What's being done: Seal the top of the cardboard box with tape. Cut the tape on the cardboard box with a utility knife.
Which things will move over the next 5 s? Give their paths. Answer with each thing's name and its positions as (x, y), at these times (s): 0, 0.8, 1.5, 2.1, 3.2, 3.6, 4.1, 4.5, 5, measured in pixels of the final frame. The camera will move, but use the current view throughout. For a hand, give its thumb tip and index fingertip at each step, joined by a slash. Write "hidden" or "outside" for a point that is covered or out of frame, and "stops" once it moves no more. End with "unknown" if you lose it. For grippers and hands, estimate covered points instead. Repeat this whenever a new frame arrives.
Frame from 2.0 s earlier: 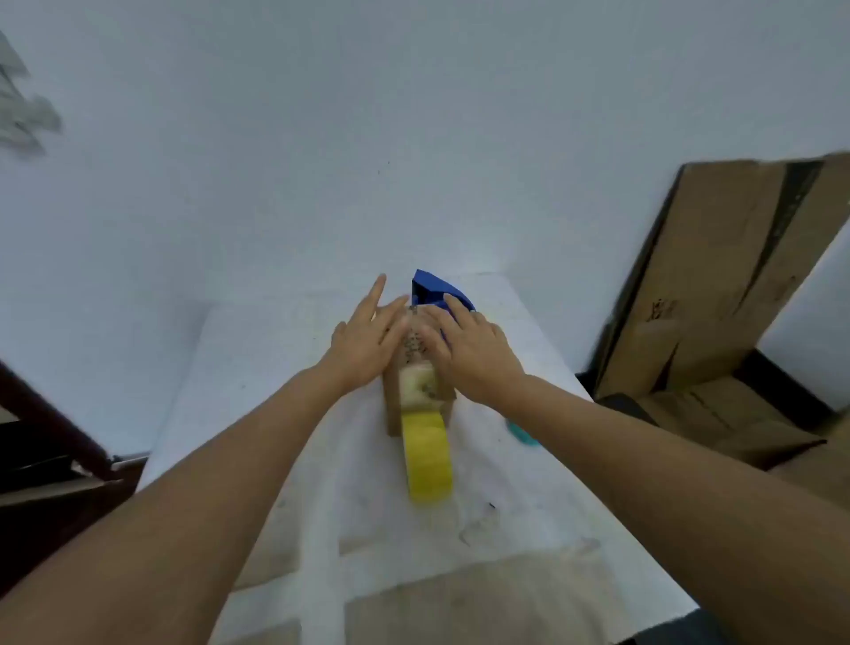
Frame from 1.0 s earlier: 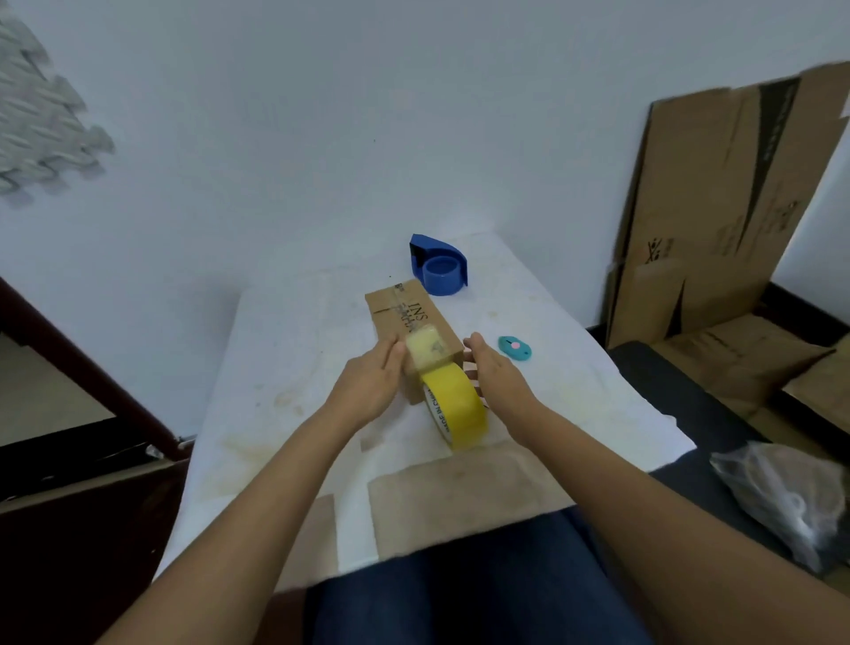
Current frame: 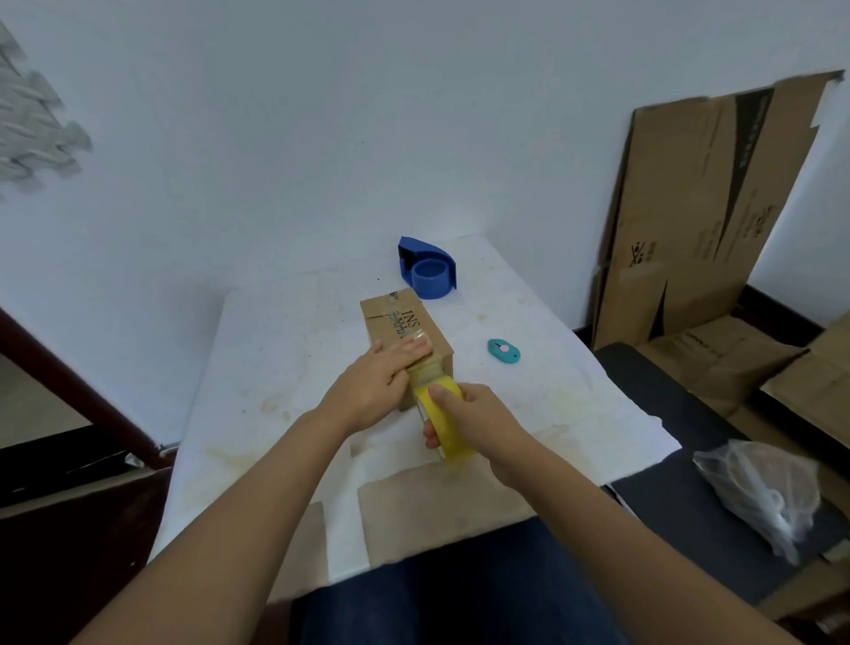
yellow tape roll: (445, 419) (446, 438) (445, 421) (442, 418) (442, 418) (442, 419) (412, 428) (410, 433) (409, 451)
small teal utility knife: (503, 350) (503, 350) (503, 350) (501, 350) (432, 325) (428, 320) (426, 326) stops
left hand: (401, 366)/(431, 340) (427, 356)/(433, 346) (428, 372)/(431, 351) (428, 373)/(430, 352) (372, 363)/(385, 366) (439, 377)/(447, 406) (420, 388)/(431, 404) (418, 390)/(430, 412) (424, 397)/(422, 419)
right hand: (432, 379)/(425, 399) (438, 397)/(428, 412) (435, 364)/(436, 401) (504, 347)/(513, 344) (427, 354)/(423, 348) (419, 364)/(417, 345) (412, 375)/(416, 345) stops

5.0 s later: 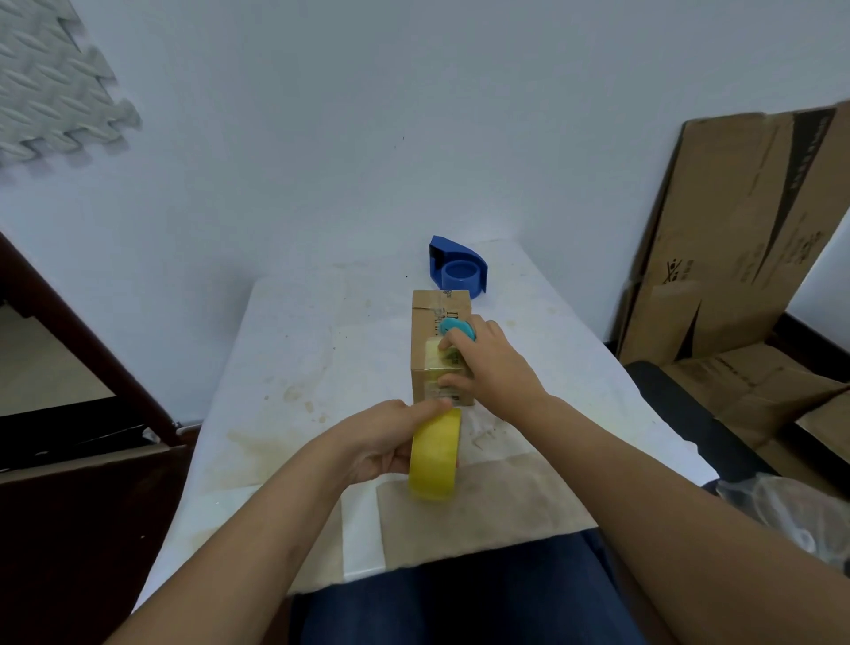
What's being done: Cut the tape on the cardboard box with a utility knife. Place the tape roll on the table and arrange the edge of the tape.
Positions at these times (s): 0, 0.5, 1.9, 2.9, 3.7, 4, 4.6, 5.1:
yellow tape roll: (434, 453) (435, 451) (437, 453) (438, 453) (439, 463) (435, 472) (474, 433) (512, 433)
small teal utility knife: (457, 328) (457, 326) (452, 374) (440, 382) (432, 377) (456, 343) (546, 399) (551, 410)
left hand: (452, 400)/(447, 422) (451, 390)/(460, 400) (447, 401)/(458, 404) (449, 400)/(460, 406) (444, 403)/(453, 409) (451, 416)/(458, 418) (468, 398)/(476, 393) (498, 394)/(505, 395)
right hand: (439, 377)/(445, 347) (437, 362)/(440, 344) (442, 377)/(450, 375) (433, 383)/(434, 374) (424, 382)/(425, 375) (447, 339)/(448, 349) (505, 379)/(519, 396) (513, 394)/(506, 386)

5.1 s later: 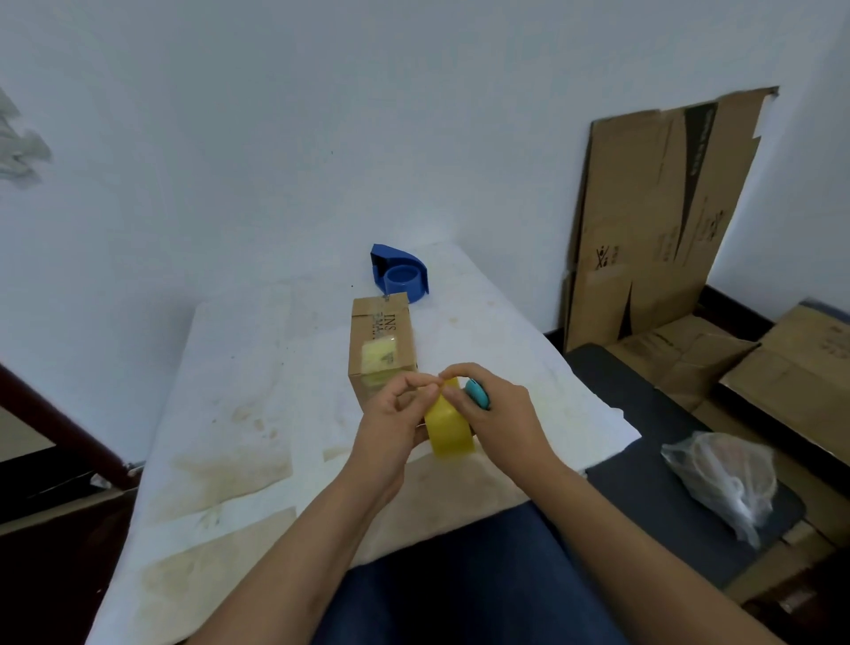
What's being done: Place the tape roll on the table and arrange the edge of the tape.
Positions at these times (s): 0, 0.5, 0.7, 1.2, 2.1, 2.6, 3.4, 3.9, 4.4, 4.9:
yellow tape roll: (448, 420) (490, 391) (494, 372) (490, 355) stops
small teal utility knife: (477, 394) (504, 359) (493, 349) (457, 368) (426, 401) (426, 398) (421, 399) (438, 404) (440, 381) (449, 373)
left hand: (433, 387)/(441, 387) (418, 379)/(430, 349) (378, 367)/(398, 353) (345, 363)/(364, 352) (347, 378)/(390, 349) (349, 379)/(391, 351) (389, 380)/(389, 362) (402, 381)/(389, 363) (390, 400)/(390, 358) (355, 379)/(381, 340)
right hand: (446, 385)/(441, 378) (486, 352)/(484, 357) (496, 345)/(492, 343) (475, 367)/(459, 353) (394, 403)/(395, 403) (399, 397)/(396, 397) (401, 394)/(393, 398) (413, 409)/(409, 410) (413, 373)/(424, 349) (459, 380)/(437, 337)

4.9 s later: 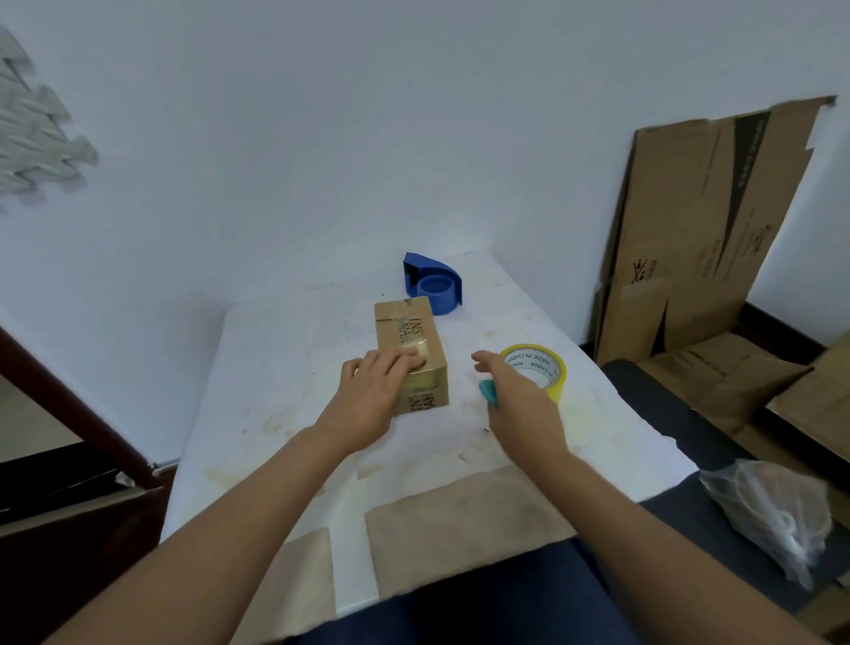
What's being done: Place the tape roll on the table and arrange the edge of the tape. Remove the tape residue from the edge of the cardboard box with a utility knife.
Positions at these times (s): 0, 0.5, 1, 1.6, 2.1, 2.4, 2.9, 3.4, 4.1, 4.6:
yellow tape roll: (533, 375) (529, 378) (533, 372) (523, 418) (512, 432) (509, 438) (518, 438) stops
small teal utility knife: (489, 392) (536, 386) (558, 386) (553, 408) (546, 419) (543, 419) (553, 401) (575, 389) (576, 391) (567, 391)
left hand: (389, 394)/(417, 354) (489, 393)/(482, 341) (497, 367)/(497, 361) (505, 375)/(503, 382) (511, 385)/(507, 387) (518, 390)/(514, 389) (510, 395)/(512, 386) (512, 397)/(509, 348) (505, 390)/(511, 375) (505, 388)/(511, 383)
right hand: (499, 400)/(477, 354) (518, 389)/(527, 379) (533, 381)/(532, 371) (518, 395)/(522, 373) (512, 410)/(514, 382) (507, 407)/(511, 386) (510, 394)/(518, 368) (535, 381)/(534, 369) (535, 383)/(530, 373) (531, 388)/(525, 377)

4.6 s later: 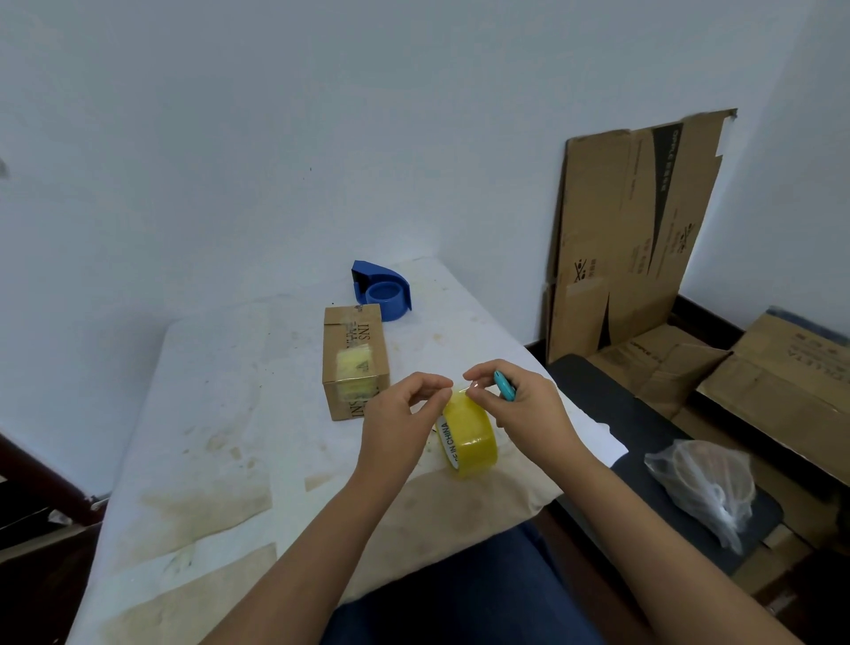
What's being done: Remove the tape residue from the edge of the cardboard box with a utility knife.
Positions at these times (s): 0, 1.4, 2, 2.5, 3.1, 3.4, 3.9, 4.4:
yellow tape roll: (466, 432) (459, 420) (456, 417) (468, 425) (472, 412) (458, 369) (446, 369) (448, 373)
small teal utility knife: (505, 386) (494, 402) (486, 393) (489, 403) (492, 396) (455, 388) (473, 343) (440, 366)
left hand: (446, 387)/(451, 382) (432, 396)/(432, 404) (443, 397)/(439, 388) (444, 403)/(448, 399) (434, 407)/(449, 402) (387, 387)/(406, 379) (345, 386)/(364, 376) (313, 397)/(335, 388)
right hand: (471, 386)/(466, 375) (455, 398)/(459, 409) (462, 383)/(460, 399) (449, 396)/(474, 421) (464, 391)/(479, 403) (461, 383)/(459, 378) (443, 343)/(461, 348) (452, 366)/(447, 357)

